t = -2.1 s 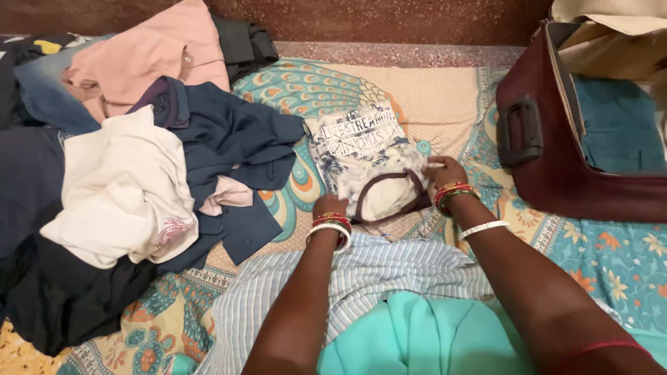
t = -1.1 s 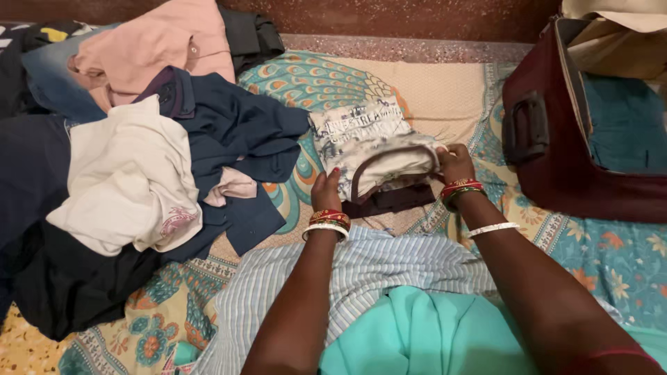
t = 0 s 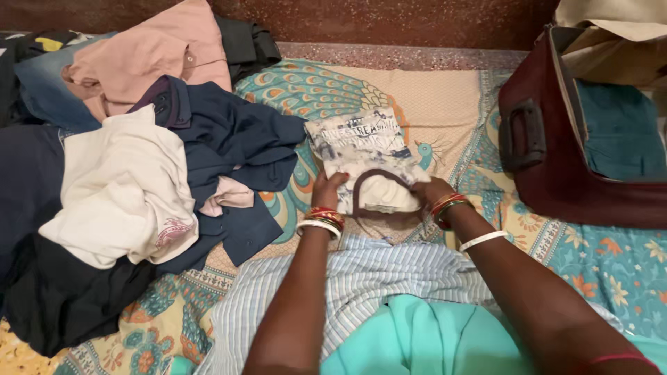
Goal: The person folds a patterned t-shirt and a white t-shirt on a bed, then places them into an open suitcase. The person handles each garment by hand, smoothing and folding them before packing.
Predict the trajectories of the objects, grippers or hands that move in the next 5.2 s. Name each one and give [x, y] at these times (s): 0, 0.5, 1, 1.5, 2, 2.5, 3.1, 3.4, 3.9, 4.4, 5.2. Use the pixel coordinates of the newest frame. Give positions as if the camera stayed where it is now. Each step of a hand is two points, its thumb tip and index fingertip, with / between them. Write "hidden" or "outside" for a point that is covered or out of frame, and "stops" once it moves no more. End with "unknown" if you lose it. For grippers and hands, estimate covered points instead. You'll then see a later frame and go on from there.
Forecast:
patterned t-shirt with brown collar: [367, 162] [363, 179] [374, 190] [367, 184] [369, 189] [375, 197] [380, 197] [368, 166] [375, 172] [379, 181] [385, 196]
left hand: [346, 172]/[345, 168] [350, 156]/[355, 144] [389, 93]/[396, 62] [350, 202]/[319, 205] [347, 210]/[304, 198] [319, 172]/[302, 165] [323, 164]/[322, 175] [298, 138]/[286, 129] [352, 193]/[328, 196] [358, 222]/[337, 218] [344, 178]/[327, 171]
right hand: [412, 186]/[414, 192] [371, 147]/[341, 134] [403, 155]/[415, 156] [409, 204]/[425, 206] [424, 202]/[438, 181] [399, 141]/[412, 137] [386, 144]/[397, 151] [408, 115]/[422, 120] [410, 178]/[437, 165] [423, 199]/[442, 195] [343, 159]/[341, 148]

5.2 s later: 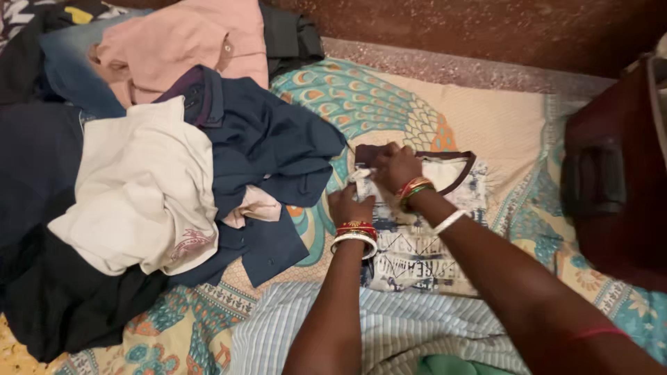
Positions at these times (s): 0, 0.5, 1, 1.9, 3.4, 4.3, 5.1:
patterned t-shirt with brown collar: [417, 224] [420, 224] [413, 220] [404, 228] [415, 222] [415, 222] [554, 198]
left hand: [374, 198]/[356, 187] [383, 183]/[381, 194] [371, 190]/[364, 197] [364, 193]/[358, 174] [389, 200]/[361, 169] [375, 192]/[363, 189] [479, 146]/[465, 126]
right hand: [375, 177]/[375, 165] [382, 152]/[394, 145] [370, 152]/[373, 146] [378, 185]/[371, 168] [459, 177]/[467, 174] [454, 185]/[451, 199] outside/[643, 156]

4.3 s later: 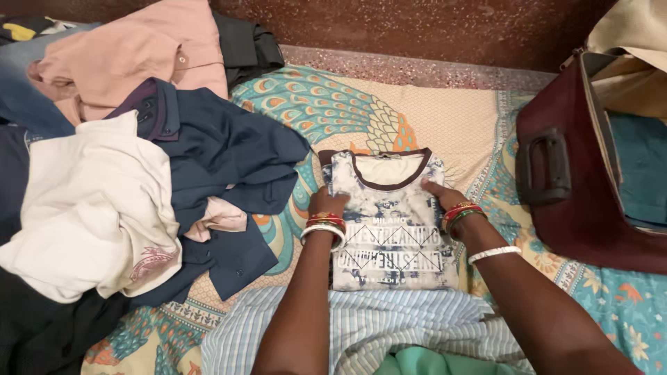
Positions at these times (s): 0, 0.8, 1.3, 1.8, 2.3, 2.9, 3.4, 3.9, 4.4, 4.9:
patterned t-shirt with brown collar: [390, 221] [500, 182] outside outside outside [631, 178] [616, 173] [626, 175] [620, 165] [647, 165]
left hand: [349, 195]/[338, 192] [437, 145]/[425, 126] outside outside [641, 151]/[607, 122] [629, 236]/[629, 227] [601, 199]/[603, 186] [599, 192]/[614, 163] [611, 221]/[615, 198] [632, 210]/[632, 175]
right hand: [424, 183]/[423, 196] [627, 158]/[585, 145] outside outside outside [624, 200]/[614, 189] [636, 192]/[634, 181] outside [633, 217]/[633, 202] [629, 210]/[632, 174]

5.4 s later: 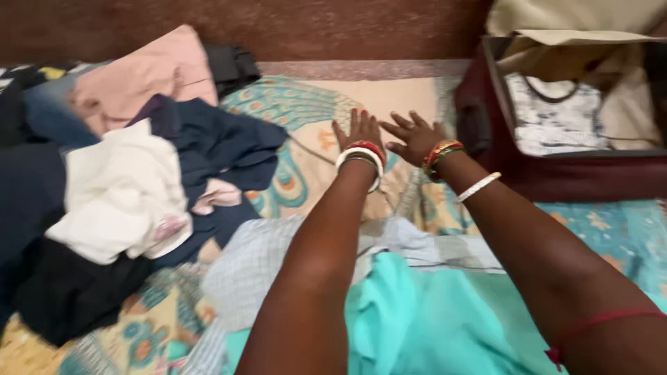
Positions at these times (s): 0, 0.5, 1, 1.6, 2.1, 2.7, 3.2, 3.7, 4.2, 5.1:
white t-shirt with pink emblem: [123, 196] [123, 196] [125, 199] [408, 137] [420, 164] [441, 163] [436, 178] [417, 192] [428, 209] [446, 205]
left hand: [383, 143]/[371, 116] [248, 197]/[228, 172] [206, 181]/[202, 182] [418, 167]/[365, 101] [422, 111]/[409, 102] [400, 134]/[405, 130] [432, 152]/[436, 133] [372, 163]/[369, 152] [394, 191]/[389, 178] [425, 191]/[415, 190]
right hand: [387, 148]/[382, 123] [260, 196]/[248, 175] [243, 214]/[233, 185] [419, 81]/[410, 91] [414, 188]/[424, 163] [481, 144]/[473, 148] [434, 198]/[431, 179] [454, 175]/[470, 163] [431, 184]/[441, 169] [428, 192]/[432, 186]

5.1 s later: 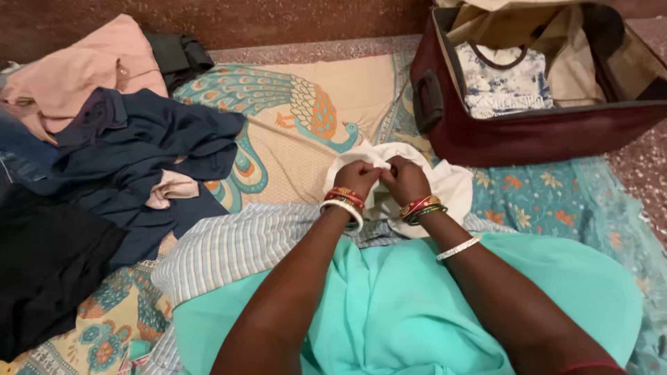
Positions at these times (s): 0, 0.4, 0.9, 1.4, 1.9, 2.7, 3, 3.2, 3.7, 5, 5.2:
white t-shirt with pink emblem: [401, 182] [404, 184] [403, 180] [405, 184] [409, 184] [393, 188] [404, 184] [407, 184] [409, 185] [393, 178] [391, 165]
left hand: [381, 170]/[373, 170] [374, 178]/[365, 179] [374, 185]/[366, 182] [369, 183]/[363, 183] [365, 183]/[360, 184] [367, 177]/[355, 172] [355, 175]/[355, 176] [361, 180]/[358, 183] [365, 180]/[358, 178] [351, 163]/[348, 159] [341, 168]/[337, 160]
right hand: [384, 171]/[388, 165] [385, 173]/[382, 178] [379, 178]/[383, 175] [377, 178]/[375, 179] [369, 188]/[379, 185] [380, 155]/[386, 139] [361, 182]/[367, 176] [367, 179]/[374, 175] [373, 177]/[374, 181] [386, 192]/[387, 168] [418, 150]/[420, 135]

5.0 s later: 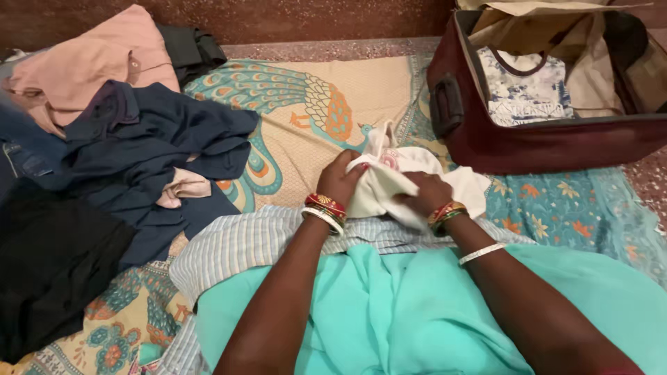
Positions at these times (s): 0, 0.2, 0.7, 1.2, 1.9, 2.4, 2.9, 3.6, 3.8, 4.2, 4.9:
white t-shirt with pink emblem: [409, 182] [406, 169] [387, 141] [394, 160] [387, 154] [401, 155] stops
left hand: [367, 166]/[363, 162] [355, 170]/[350, 162] [336, 156]/[330, 139] [317, 181]/[299, 174] [321, 189]/[313, 180] [369, 181]/[365, 176] [370, 198]/[365, 200] [371, 196]/[373, 195] [369, 196]/[364, 189] [368, 194]/[366, 195] [370, 193]/[366, 195]
right hand: [400, 196]/[401, 172] [434, 154]/[437, 139] [434, 162]/[433, 134] [354, 165]/[354, 151] [356, 153]/[359, 158] [386, 175]/[391, 170] [379, 197]/[382, 191] [375, 199]/[383, 192] [376, 196]/[385, 189] [374, 197]/[383, 188] [381, 192]/[380, 194]

